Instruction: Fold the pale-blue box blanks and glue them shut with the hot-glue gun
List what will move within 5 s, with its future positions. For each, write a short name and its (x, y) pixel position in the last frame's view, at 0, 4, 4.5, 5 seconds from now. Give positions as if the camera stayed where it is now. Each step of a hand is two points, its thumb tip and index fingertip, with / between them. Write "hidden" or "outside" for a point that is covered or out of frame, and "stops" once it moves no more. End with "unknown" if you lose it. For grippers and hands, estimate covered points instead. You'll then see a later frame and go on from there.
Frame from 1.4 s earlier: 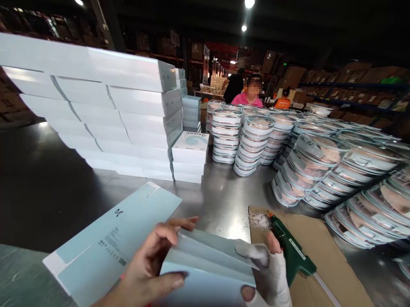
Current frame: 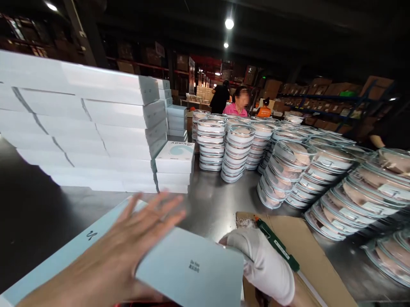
pale-blue cardboard box: (191, 269) (196, 229) (189, 242) (189, 246)
green hot-glue gun: (277, 245) (233, 236) (241, 240) (253, 245)
left hand: (166, 266)/(171, 216) (192, 247)/(195, 221) (176, 255)/(184, 226) (174, 263)/(180, 234)
right hand: (230, 256)/(219, 259) (229, 250)/(229, 244) unknown

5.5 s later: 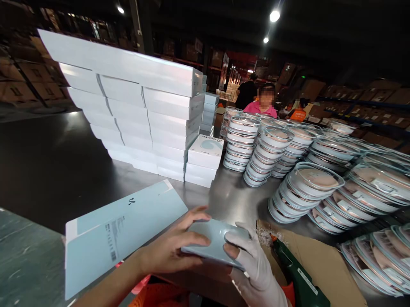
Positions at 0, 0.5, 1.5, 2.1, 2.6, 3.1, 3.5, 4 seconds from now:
pale-blue cardboard box: (215, 243) (214, 196) (213, 139) stops
pale-blue cardboard box: (122, 235) (122, 235) (174, 234) (211, 261) (210, 269) (194, 280) (225, 293) (233, 234)
left hand: (199, 256)/(208, 248) (191, 217)/(195, 192) (162, 221)/(151, 221) (210, 229)/(214, 208) (205, 243)/(205, 253) (198, 247)/(198, 257) outside/(223, 253) (206, 243)/(212, 213)

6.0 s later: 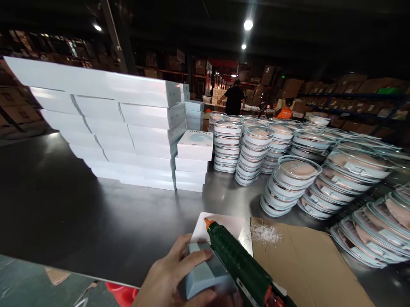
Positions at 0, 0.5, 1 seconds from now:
pale-blue cardboard box: (215, 260) (212, 264) (213, 276)
left hand: (211, 289)/(214, 256) (200, 272)/(200, 246) (193, 295)/(198, 264)

